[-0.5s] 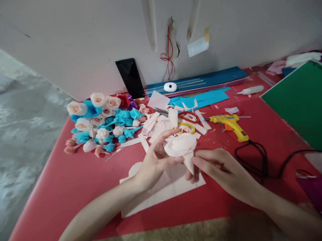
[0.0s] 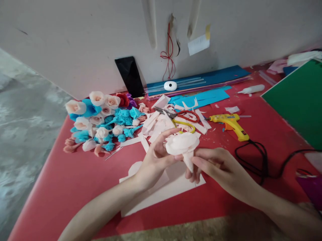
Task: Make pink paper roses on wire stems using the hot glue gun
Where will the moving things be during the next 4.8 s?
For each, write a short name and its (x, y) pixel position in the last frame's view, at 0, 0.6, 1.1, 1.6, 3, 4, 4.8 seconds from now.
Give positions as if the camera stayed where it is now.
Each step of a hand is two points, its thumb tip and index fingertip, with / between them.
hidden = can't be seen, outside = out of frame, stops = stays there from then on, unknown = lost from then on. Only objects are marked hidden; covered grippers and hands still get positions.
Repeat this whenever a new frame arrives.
pale pink paper rose on a wire stem: (183, 146) (180, 175) (184, 189) (188, 199) (199, 116) (302, 12) (183, 117)
left hand: (183, 156)/(179, 130) (177, 150)/(182, 159) (183, 164)/(177, 176) (188, 182)/(194, 186) (195, 155)/(196, 153) (172, 133)/(167, 146) (175, 142)/(178, 155)
right hand: (188, 159)/(189, 178) (198, 176)/(189, 172) (201, 182)/(188, 180) (204, 187)/(195, 192) (203, 122)/(194, 134) (273, 42)/(245, 57) (178, 134)/(169, 136)

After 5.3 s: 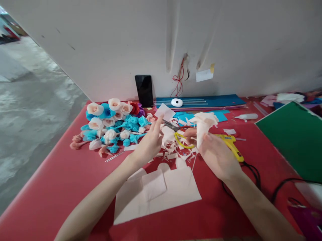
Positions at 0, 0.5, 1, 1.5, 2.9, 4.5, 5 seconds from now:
pale pink paper rose on a wire stem: (203, 125) (190, 133) (200, 127) (194, 141) (165, 137) (186, 163) (188, 158)
left hand: (163, 134)/(169, 125) (184, 153)/(184, 157) (174, 145)/(174, 151) (186, 155)/(181, 154) (174, 140)/(175, 136) (189, 165)/(192, 161) (184, 161)/(193, 149)
right hand: (203, 132)/(186, 133) (187, 144)/(175, 137) (194, 136)/(181, 134) (183, 151)/(180, 138) (199, 131)/(197, 132) (178, 154)/(174, 153) (184, 158)/(178, 154)

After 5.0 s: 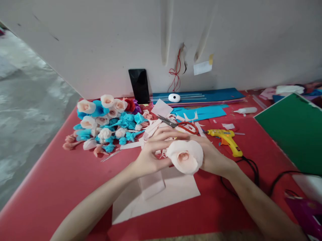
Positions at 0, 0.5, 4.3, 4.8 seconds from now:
pale pink paper rose on a wire stem: (185, 156) (184, 162) (181, 156) (179, 152)
left hand: (181, 159)/(190, 146) (165, 157)/(181, 150) (182, 163)/(178, 162) (177, 162)/(177, 161)

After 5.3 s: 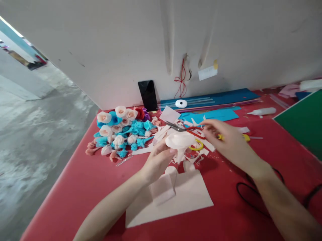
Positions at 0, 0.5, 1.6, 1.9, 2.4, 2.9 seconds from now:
pale pink paper rose on a wire stem: (180, 143) (175, 141) (165, 140) (163, 143) (161, 147) (159, 144)
scissors with red and yellow handles: (185, 131) (185, 131) (189, 129) (204, 129) (199, 142) (195, 169)
left hand: (177, 149)/(182, 139) (177, 156)/(178, 154) (175, 146)/(174, 143) (172, 151)/(167, 139) (168, 153)/(159, 141) (164, 154)/(167, 150)
right hand: (199, 133)/(198, 125) (187, 142)/(187, 135) (193, 140)/(192, 125) (198, 130)/(196, 131) (200, 141)/(194, 143) (189, 170)/(181, 169)

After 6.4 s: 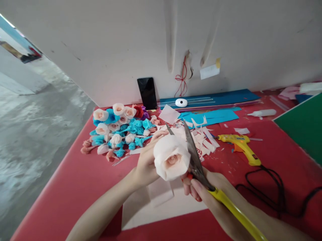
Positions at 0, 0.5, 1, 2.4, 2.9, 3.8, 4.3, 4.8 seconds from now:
pale pink paper rose on a wire stem: (172, 157) (171, 155) (170, 153) (173, 154) (173, 154) (171, 152) (166, 146) hidden
scissors with red and yellow handles: (207, 185) (206, 184) (207, 185) (207, 185) (207, 186) (208, 184) (213, 179) (210, 181)
left hand: (182, 160)/(166, 165) (175, 158)/(168, 164) (174, 157)/(167, 152) (176, 153)/(166, 154) (179, 154)/(163, 156) (174, 156)/(166, 152) (169, 152)/(160, 145) unknown
right hand: (189, 179)/(193, 195) (187, 179)/(188, 193) (189, 176)/(190, 193) (185, 180)/(180, 182) (187, 178)/(181, 179) (190, 173)/(191, 186) (190, 171)/(187, 180) (187, 176)/(185, 180)

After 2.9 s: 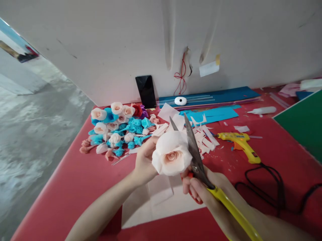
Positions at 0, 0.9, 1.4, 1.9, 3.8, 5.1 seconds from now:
pale pink paper rose on a wire stem: (172, 153) (170, 150) (165, 144) hidden (168, 146) (170, 148)
scissors with red and yellow handles: (207, 184) (208, 183) (213, 177) (209, 179) (210, 177) (210, 180)
left hand: (177, 153)/(162, 155) (173, 155)/(165, 150) (167, 151)/(159, 144) unknown
right hand: (186, 177)/(180, 178) (189, 172)/(190, 185) (189, 170)/(186, 178) (187, 175)/(184, 178) (190, 172)/(185, 177) (193, 173)/(198, 198)

